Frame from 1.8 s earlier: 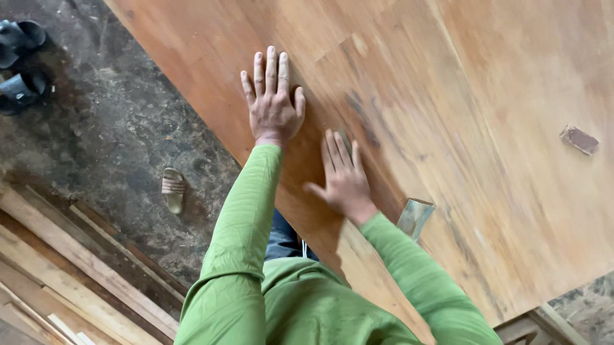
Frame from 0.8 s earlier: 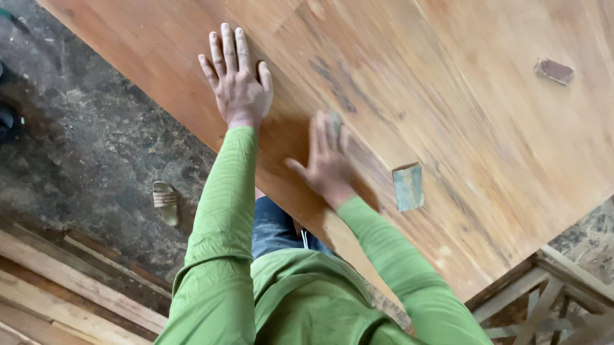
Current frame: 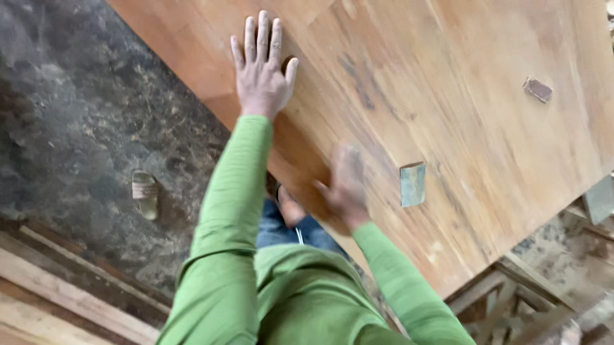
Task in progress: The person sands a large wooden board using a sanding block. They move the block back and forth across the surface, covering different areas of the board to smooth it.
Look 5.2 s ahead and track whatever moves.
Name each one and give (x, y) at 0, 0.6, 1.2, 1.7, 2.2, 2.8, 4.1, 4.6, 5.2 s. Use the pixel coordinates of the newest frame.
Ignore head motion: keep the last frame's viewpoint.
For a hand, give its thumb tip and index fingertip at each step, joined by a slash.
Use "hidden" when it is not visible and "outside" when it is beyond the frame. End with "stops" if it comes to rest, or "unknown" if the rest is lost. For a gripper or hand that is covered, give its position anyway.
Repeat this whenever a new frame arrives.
small grey-green sanding pad: (351, 161) (326, 158) (306, 129) (333, 153) hidden hidden (420, 216) (429, 212) (422, 200)
flat metal scraper blade: (413, 184) (413, 184) (413, 184) (413, 184) (409, 195) (391, 160) (386, 114) stops
left hand: (291, 56)/(269, 16) (236, 39)/outside (232, 36)/outside (258, 51)/(226, 5) (339, 150)/(345, 110) (369, 199)/(388, 174) (395, 186)/(401, 156) (393, 185)/(397, 155) (391, 186)/(395, 155)
right hand: (316, 179)/(344, 147) (284, 184)/(313, 149) (265, 159)/(301, 126) (289, 165)/(332, 148) (371, 197)/(407, 208) (370, 221)/(409, 225) (395, 220)/(425, 211) (401, 210)/(438, 207) (385, 207)/(420, 193)

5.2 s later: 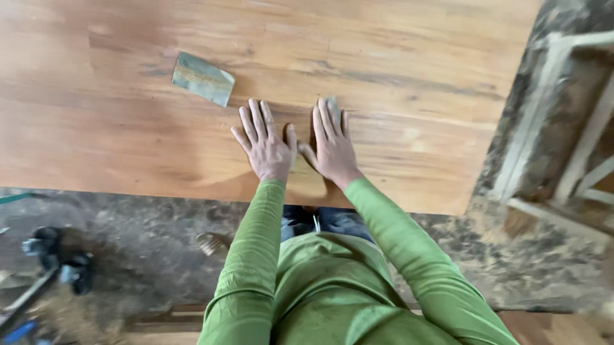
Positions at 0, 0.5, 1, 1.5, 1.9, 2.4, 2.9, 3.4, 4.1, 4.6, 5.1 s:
small grey-green sanding pad: (331, 111) (371, 93) (420, 117) (423, 113) (422, 109) (402, 99) (394, 96) (392, 99) (394, 99) (389, 99) (395, 95)
left hand: (291, 126)/(259, 100) (292, 125)/(262, 106) (374, 136)/(340, 134) (399, 162)/(368, 172) (402, 165)/(372, 177) (399, 162)/(370, 173) stops
right hand: (303, 147)/(321, 108) (353, 145)/(360, 98) (413, 158)/(405, 122) (415, 150)/(405, 119) (417, 146)/(407, 113) (407, 140)/(390, 104) (403, 141)/(385, 102) (401, 142)/(382, 106) (400, 143)/(382, 106) (398, 143)/(382, 106) (400, 138)/(383, 101)

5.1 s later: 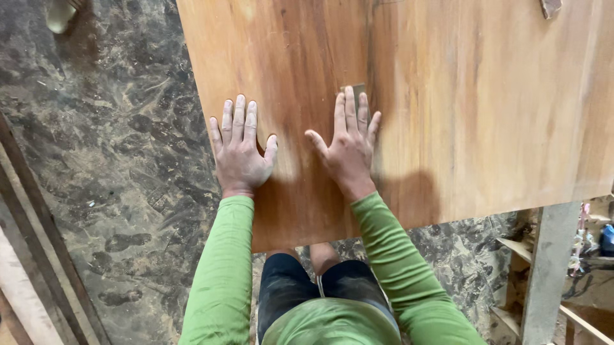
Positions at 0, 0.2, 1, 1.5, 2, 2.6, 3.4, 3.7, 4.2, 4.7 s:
small grey-green sanding pad: (355, 99) (357, 84) (356, 84) (354, 102) (347, 113) (356, 101) (347, 98) (346, 83) (350, 105) (348, 99)
left hand: (272, 139)/(250, 102) (273, 139)/(251, 103) (272, 140)/(250, 104) (272, 139)/(249, 104) (274, 142)/(251, 109) (366, 121)/(343, 84) (370, 121)/(348, 86) (385, 106)/(345, 75) (386, 122)/(347, 91) (380, 119)/(347, 88)
right hand: (306, 128)/(344, 90) (306, 119)/(344, 81) (305, 123)/(344, 83) (302, 132)/(342, 94) (340, 134)/(363, 107) (409, 50)/(450, 12) stops

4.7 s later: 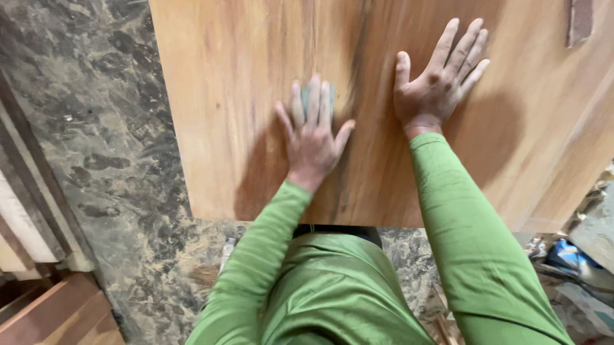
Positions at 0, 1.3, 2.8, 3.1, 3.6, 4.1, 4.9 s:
small grey-green sanding pad: (318, 102) outside (360, 166) (362, 134) (372, 108) (397, 108) (437, 108)
left hand: (352, 125)/(323, 84) (395, 29)/outside (327, 144)/(302, 112) (293, 106)/(254, 78) (293, 103)/(252, 72) (295, 104)/(255, 73) (297, 101)/(257, 71)
right hand: (401, 57)/(456, 23) (403, 57)/(457, 25) (373, 137)/(401, 105) (319, 164)/(353, 119) (327, 155)/(363, 98) (365, 74)/(422, 13) (368, 116)/(433, 76)

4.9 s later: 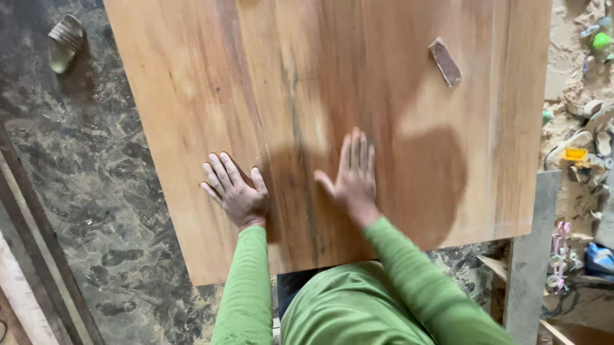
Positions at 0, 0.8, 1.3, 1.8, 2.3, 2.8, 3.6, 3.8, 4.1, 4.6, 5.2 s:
small grey-green sanding pad: (363, 150) (363, 126) (359, 119) (341, 152) (324, 183) (308, 212) (311, 262) (317, 220) (337, 245) (355, 242) hidden
left hand: (255, 169)/(220, 155) (254, 170)/(219, 155) (253, 172)/(218, 157) (254, 167)/(219, 152) (254, 171)/(219, 156) (261, 188)/(230, 168) (255, 253)/(226, 236) (254, 253)/(226, 236) (255, 252)/(226, 236) (289, 233)/(258, 212) (330, 193)/(303, 164)
right hand: (313, 168)/(351, 129) (310, 142)/(355, 102) (300, 135)/(345, 92) (291, 167)/(326, 122) (279, 174)/(312, 134) (269, 241)/(296, 205) (276, 290)/(298, 247) (276, 247)/(304, 210) (302, 267)/(327, 229) (318, 263)/(346, 228) (335, 219)/(371, 190)

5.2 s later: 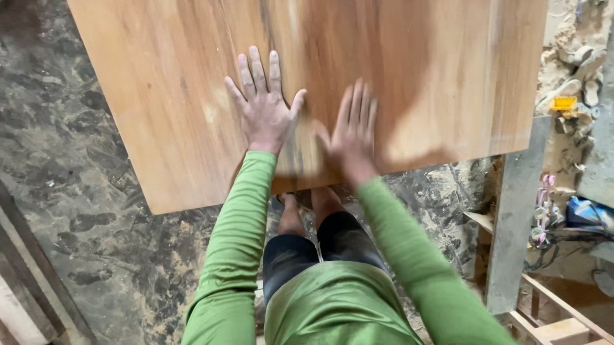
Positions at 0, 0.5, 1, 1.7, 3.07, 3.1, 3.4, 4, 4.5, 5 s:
left hand: (304, 90)/(269, 49) (291, 52)/(267, 11) (283, 48)/(265, 9) (282, 48)/(251, 14) (284, 51)/(254, 15) (284, 51)/(254, 15) (307, 46)/(272, 3) (345, 32)/outside stops
right hand: (311, 125)/(352, 86) (317, 115)/(354, 71) (313, 101)/(352, 51) outside outside (317, 13)/outside (343, 57)/(397, 17) (359, 93)/(410, 59) (378, 135)/(430, 104) (397, 122)/(448, 98)

